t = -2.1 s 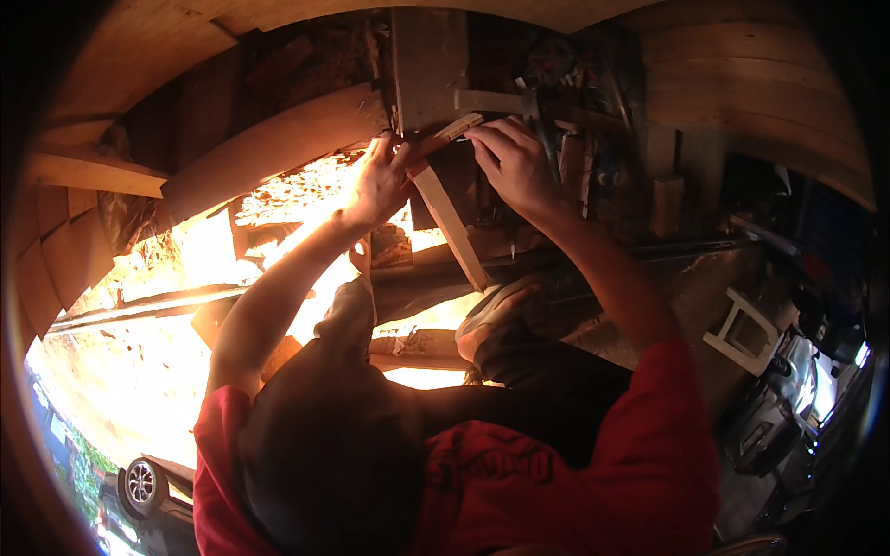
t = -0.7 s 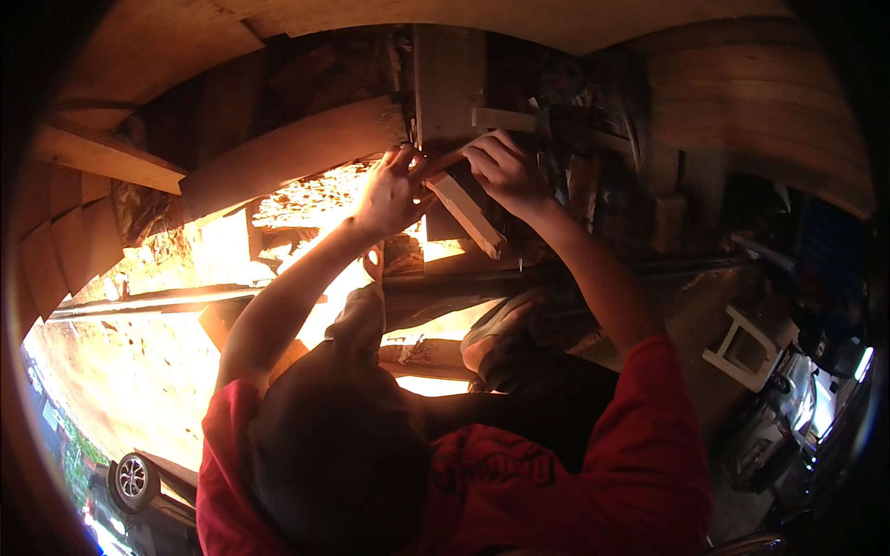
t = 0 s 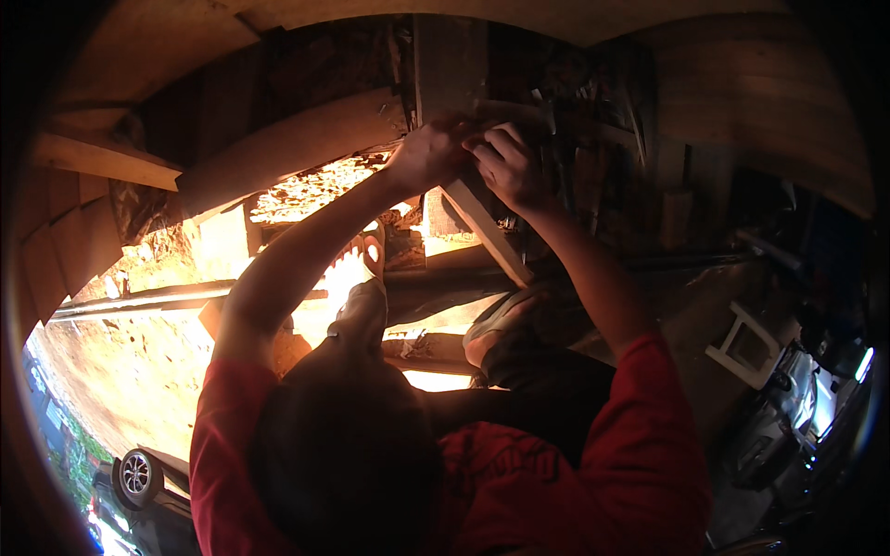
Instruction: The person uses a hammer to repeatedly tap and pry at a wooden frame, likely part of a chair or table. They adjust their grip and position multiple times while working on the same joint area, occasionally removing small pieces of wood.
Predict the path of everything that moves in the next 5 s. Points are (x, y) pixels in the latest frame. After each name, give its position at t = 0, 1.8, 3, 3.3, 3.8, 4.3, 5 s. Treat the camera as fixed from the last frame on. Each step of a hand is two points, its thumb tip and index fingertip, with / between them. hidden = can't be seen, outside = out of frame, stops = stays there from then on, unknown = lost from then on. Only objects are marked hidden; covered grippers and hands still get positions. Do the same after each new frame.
wooden frame of joined slats: (448, 181) (437, 166) (437, 163) (439, 163) (443, 169) (440, 173) (437, 165)
claw hammer with blue grip: (555, 156) (527, 176) (520, 178) (523, 178) (515, 180) (529, 176) (526, 179)
left hand: (468, 151)/(479, 134) (456, 148)/(461, 139) (463, 148)/(463, 140) (462, 145)/(464, 138) (463, 148)/(464, 140) (470, 152)/(493, 124) (467, 141)/(473, 131)
right hand: (480, 156)/(470, 143) (535, 208)/(540, 179) (532, 213)/(542, 187) (535, 212)/(545, 188) (530, 214)/(538, 191) (539, 218)/(545, 194) (537, 219)/(546, 195)

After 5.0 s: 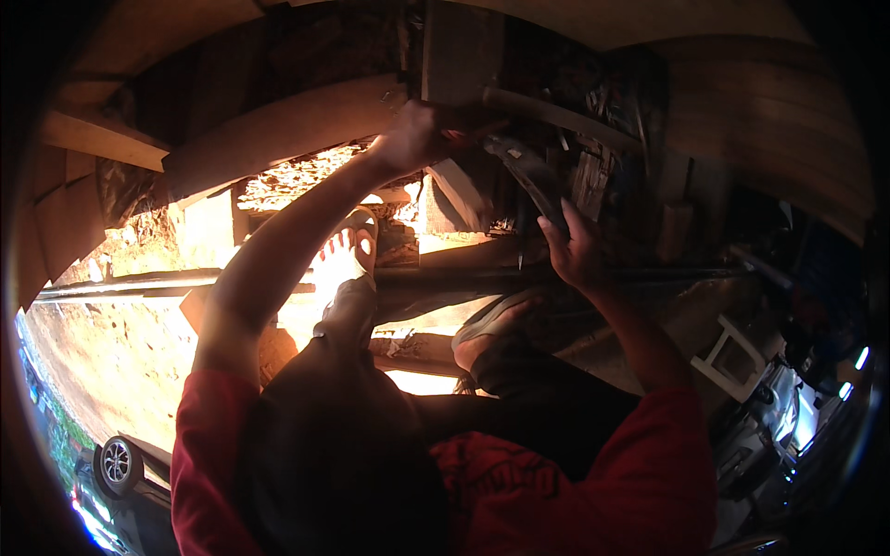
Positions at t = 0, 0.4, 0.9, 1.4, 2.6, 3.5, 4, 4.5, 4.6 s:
claw hammer with blue grip: (534, 181) (512, 186) (517, 178) (542, 171) (530, 166) (533, 172) (545, 169) (543, 173) (537, 173)
left hand: (472, 136)/(480, 126) (467, 138)/(473, 131) (459, 142)/(476, 130) (470, 144)/(473, 133) (463, 150)/(474, 137) (457, 149)/(478, 139) (470, 142)/(500, 111) (467, 140)/(493, 121) (467, 139)/(488, 125)
right hand: (538, 222)/(550, 198) (532, 218)/(540, 189) (530, 214)/(540, 187) (547, 212)/(550, 189) (541, 208)/(548, 178) (545, 213)/(554, 182) (549, 210)/(556, 182) (545, 211)/(552, 184) (541, 209)/(547, 180)

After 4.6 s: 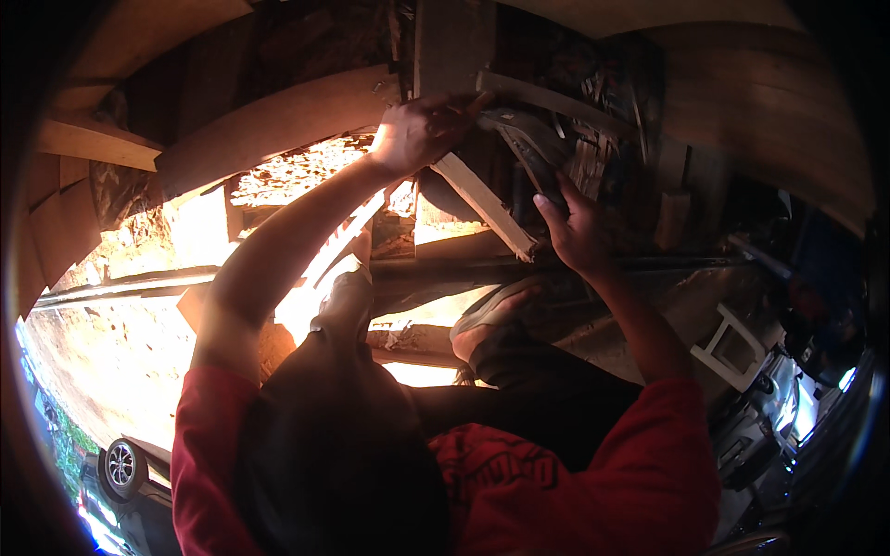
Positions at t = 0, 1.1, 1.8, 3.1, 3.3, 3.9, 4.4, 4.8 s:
claw hammer with blue grip: (533, 161) (521, 156) (510, 161) (500, 176) (498, 181) (504, 172) (508, 166) (507, 166)
left hand: (460, 128)/(481, 114) (457, 129)/(472, 116) (460, 133)/(464, 122) (449, 126)/(499, 103) (455, 124)/(496, 98) (457, 128)/(497, 105) (456, 126)/(458, 114) (452, 130)/(453, 120)

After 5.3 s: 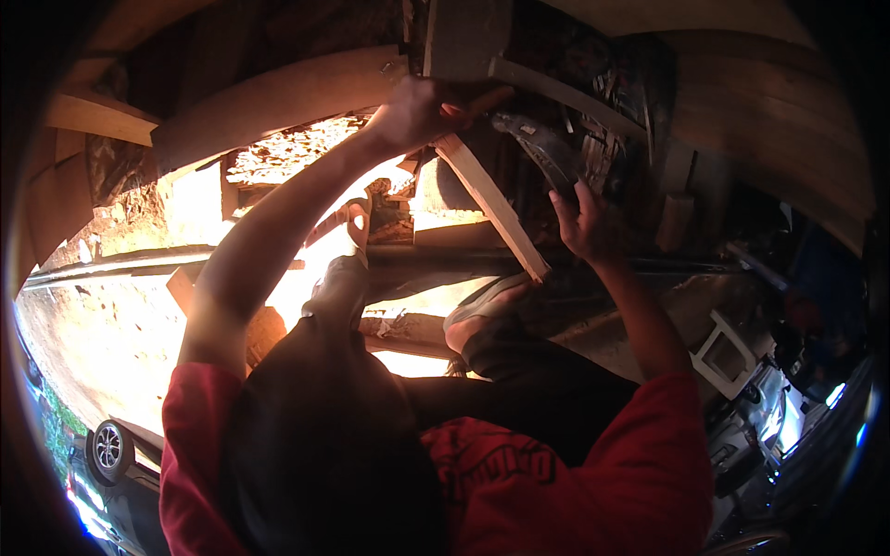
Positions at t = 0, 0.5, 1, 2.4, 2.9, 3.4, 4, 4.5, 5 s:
wooden frame of joined slats: (444, 139) (444, 138) (443, 137) (444, 138) (442, 145) (441, 142) (414, 168) (406, 176) (396, 210)
claw hammer with blue grip: (547, 157) (530, 155) (516, 160) (546, 163) (547, 141) hidden hidden hidden hidden
left hand: (471, 116)/(475, 104) (470, 119)/(469, 105) (469, 115)/(464, 102) (471, 115)/(465, 99) (465, 123)/(472, 113) (459, 122)/(467, 110) (462, 110)/(474, 123) (448, 129)/(469, 148) (448, 198)/(465, 179)
right hand: (552, 197)/(562, 169) (548, 189)/(556, 156) (546, 187)/(546, 158) (550, 187)/(561, 156) (553, 175)/(563, 156) (546, 156)/(558, 125) (532, 88)/(510, 68) (489, 145)/(473, 98) (471, 178)/(445, 148)

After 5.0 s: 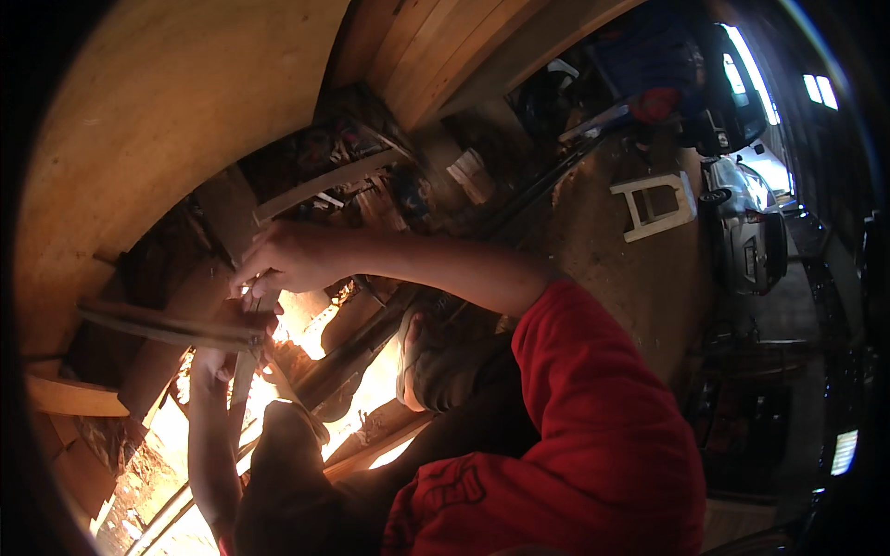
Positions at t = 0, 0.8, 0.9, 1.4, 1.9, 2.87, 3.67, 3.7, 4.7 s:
wooden frame of joined slats: (246, 342) (252, 322) (244, 317) (246, 287) (258, 292) (265, 291) (269, 293) (270, 293) (240, 289)
claw hammer with blue grip: hidden (360, 240) (360, 240) (340, 231) (306, 245) (315, 247) (307, 249) (306, 252) (320, 217)
left hand: (267, 315)/(275, 299) (265, 288)/(281, 293) (255, 283)/(270, 289) (243, 266)/(255, 278) (251, 269)/(246, 265) (265, 263)/(256, 253) (263, 262)/(260, 260) (263, 262)/(260, 260) (237, 277)/(248, 262)
right hand: (256, 296)/(239, 293) (304, 224)/(292, 195) (342, 228)/(343, 206) (376, 246)/(372, 227) (349, 268)/(351, 251) (358, 268)/(363, 263) (355, 268)/(362, 259) (354, 268)/(362, 258) (352, 251)/(364, 249)

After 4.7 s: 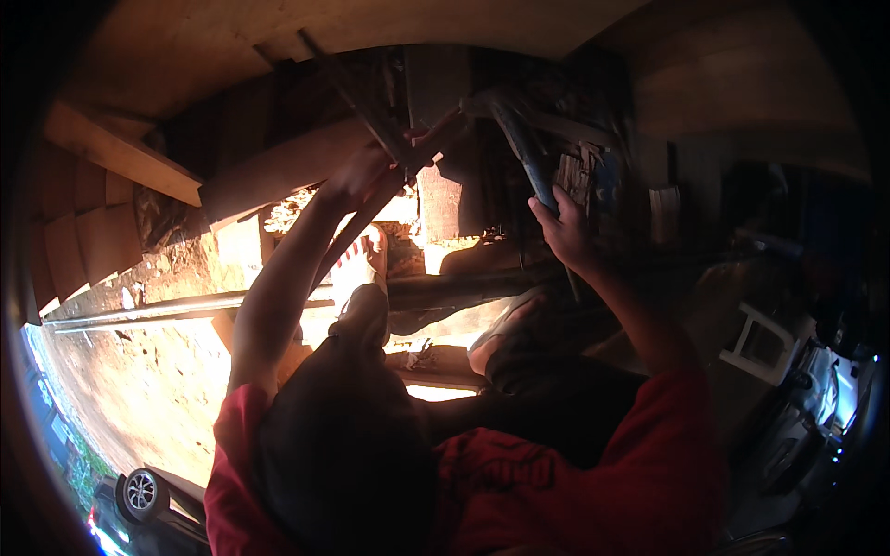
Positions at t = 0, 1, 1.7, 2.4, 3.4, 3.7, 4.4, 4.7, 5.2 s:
wooden frame of joined slats: (402, 164) (381, 148) (420, 159) (428, 153) stops
claw hammer with blue grip: (526, 153) (545, 156) (538, 154) (528, 175) (526, 184) (531, 181) (527, 180) (536, 171) (550, 157)
left hand: (407, 152)/(425, 145) (356, 172)/(361, 146) (420, 193)/(447, 151) (422, 168)/(421, 139) (413, 169)/(419, 147) (418, 169)/(420, 152) (422, 169)/(425, 152) (423, 169)/(425, 150) (423, 165)/(429, 143)
right hand: (531, 203)/(542, 208) (545, 198)/(551, 203) (546, 208)/(549, 214) (540, 229)/(546, 231) (539, 227)/(544, 224) (548, 229)/(557, 231) (549, 222)/(555, 217) (553, 220)/(557, 217) (567, 212)/(568, 210)

